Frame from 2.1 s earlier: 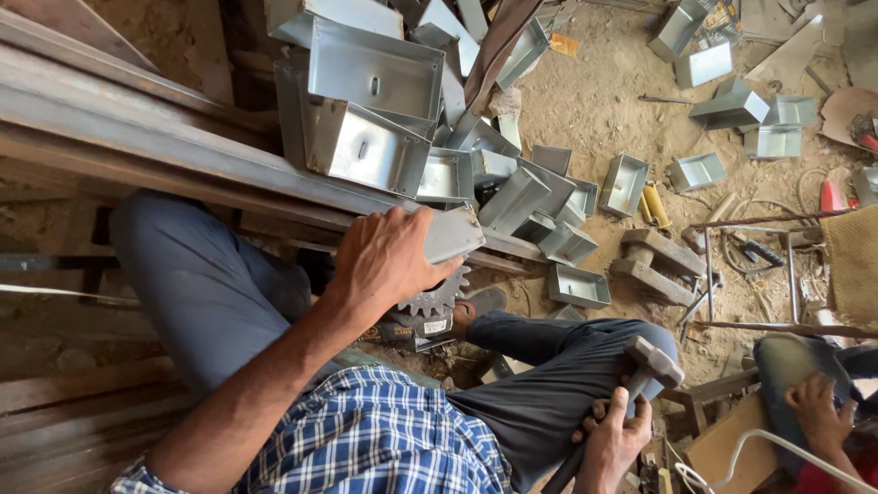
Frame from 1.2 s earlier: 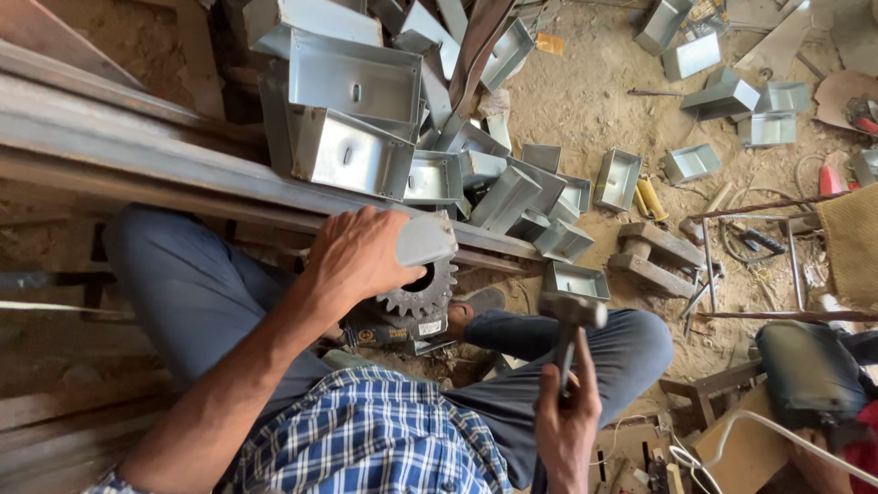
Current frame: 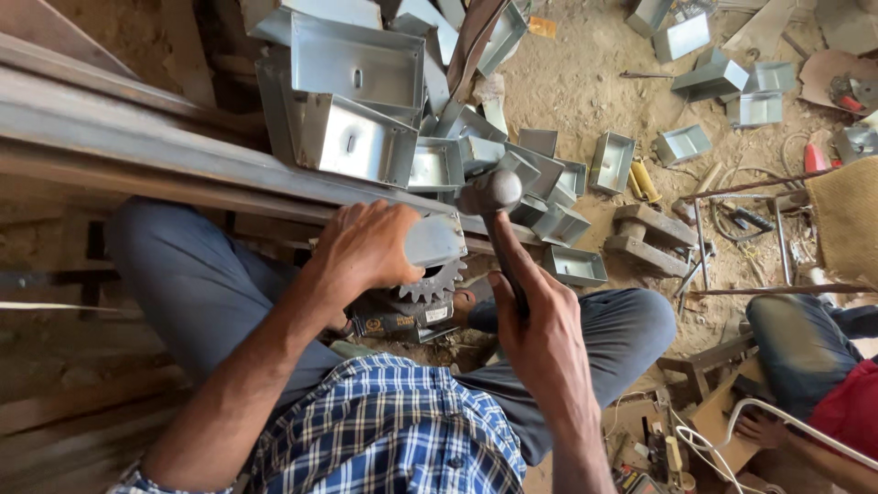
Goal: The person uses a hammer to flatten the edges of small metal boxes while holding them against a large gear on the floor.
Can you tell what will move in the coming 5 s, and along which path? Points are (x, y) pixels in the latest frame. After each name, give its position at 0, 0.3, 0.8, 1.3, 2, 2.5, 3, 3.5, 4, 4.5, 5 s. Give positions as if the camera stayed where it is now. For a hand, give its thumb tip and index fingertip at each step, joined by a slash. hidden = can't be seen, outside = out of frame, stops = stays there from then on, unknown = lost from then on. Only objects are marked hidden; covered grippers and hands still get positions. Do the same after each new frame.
metal hammer with dark handle: (499, 226) (500, 217) (488, 235) (484, 258) (484, 265) (477, 269) (486, 274) stops
right hand: (491, 274)/(497, 209) (503, 270)/(504, 205) (490, 279)/(496, 218) (482, 302)/(487, 238) (479, 301)/(491, 243) (483, 304)/(483, 247) (484, 314)/(490, 264) (482, 318)/(488, 264) stops

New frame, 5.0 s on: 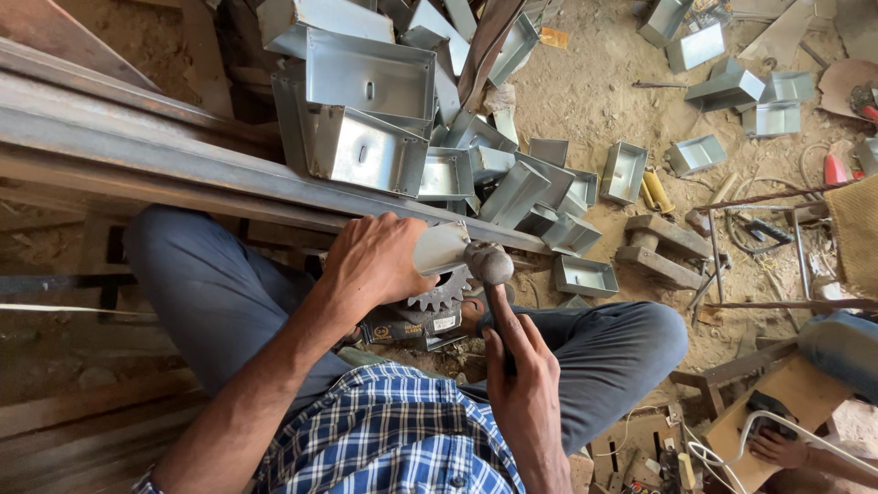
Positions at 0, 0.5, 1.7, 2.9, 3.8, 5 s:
metal hammer with dark handle: (495, 291) (494, 292) (495, 292) (559, 283) (492, 276) (493, 276)
right hand: (488, 331)/(500, 277) (487, 332)/(498, 277) (488, 332)/(500, 276) (548, 319)/(568, 273) (490, 314)/(495, 256) (489, 316)/(497, 261)

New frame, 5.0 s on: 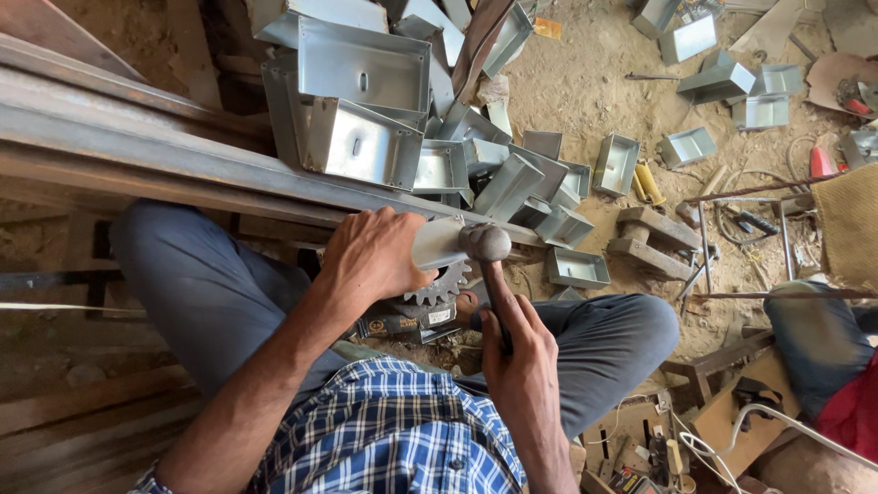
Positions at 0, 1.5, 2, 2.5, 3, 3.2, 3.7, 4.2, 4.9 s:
metal hammer with dark handle: (491, 274) (483, 273) (480, 281) (499, 266) (511, 275) (511, 277) (502, 277) (511, 306) (489, 300)
small rectangular sheet-metal box: (429, 244) (407, 232) (415, 243) (431, 236) (435, 236) (436, 236) (435, 231) (456, 234) (460, 236)
left hand: (423, 273)/(404, 241) (416, 272)/(400, 235) (421, 279)/(405, 246) (428, 267)/(408, 233) (430, 269)/(409, 231) (433, 267)/(410, 231) (428, 263)/(414, 219) (439, 258)/(425, 230) (441, 260)/(428, 234)
right hand: (487, 314)/(495, 259) (475, 312)/(495, 257) (478, 319)/(484, 273) (499, 303)/(502, 252) (503, 310)/(515, 260) (503, 314)/(514, 264) (500, 317)/(510, 267) (509, 333)/(520, 289) (486, 332)/(496, 285)

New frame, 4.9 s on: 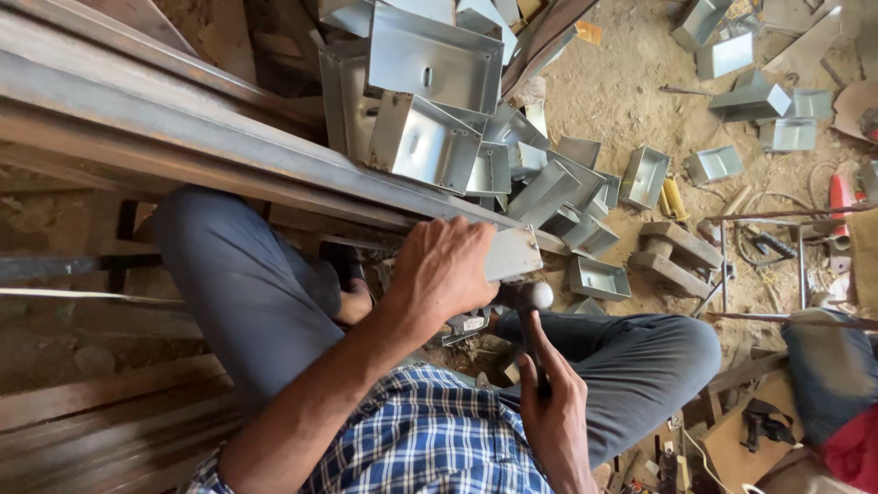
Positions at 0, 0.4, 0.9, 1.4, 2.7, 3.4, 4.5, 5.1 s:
metal hammer with dark handle: (528, 325) (522, 322) (522, 324) (521, 323) (521, 323) (522, 321) (567, 292) (515, 284)
small rectangular sheet-metal box: (502, 255) (487, 251) (486, 253) (487, 252) (487, 253) (486, 253) (486, 253) (475, 261)
right hand: (522, 358)/(536, 310) (516, 356)/(527, 309) (515, 360)/(528, 314) (517, 361)/(528, 313) (515, 360)/(528, 312) (516, 360)/(528, 311) (560, 322)/(580, 273) (466, 336)/(493, 292)

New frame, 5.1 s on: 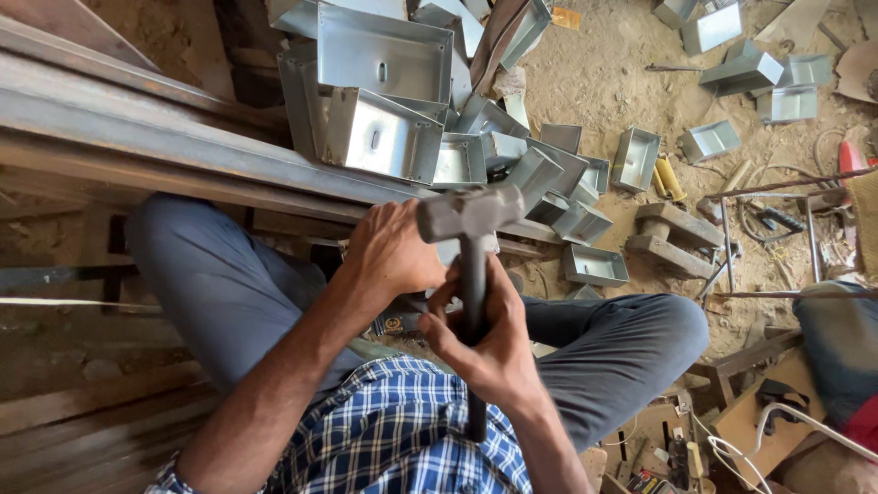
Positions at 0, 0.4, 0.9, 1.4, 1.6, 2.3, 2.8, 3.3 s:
metal hammer with dark handle: (472, 266) (481, 259) (555, 250) (553, 276) (526, 276) (557, 264) (566, 327) (560, 309)
left hand: (458, 259)/(434, 244) (456, 253)/(441, 242) (447, 277)/(435, 244) (443, 274)/(440, 241) (441, 274)/(442, 244) (447, 272)/(429, 215) (436, 250)/(427, 225) (459, 326)/(431, 335)
right hand: (424, 321)/(451, 276) (418, 323)/(454, 266) (547, 287)/(571, 235) (546, 314)/(565, 256) (527, 315)/(546, 261) (546, 298)/(569, 249) (546, 338)/(572, 308) (553, 327)/(583, 289)

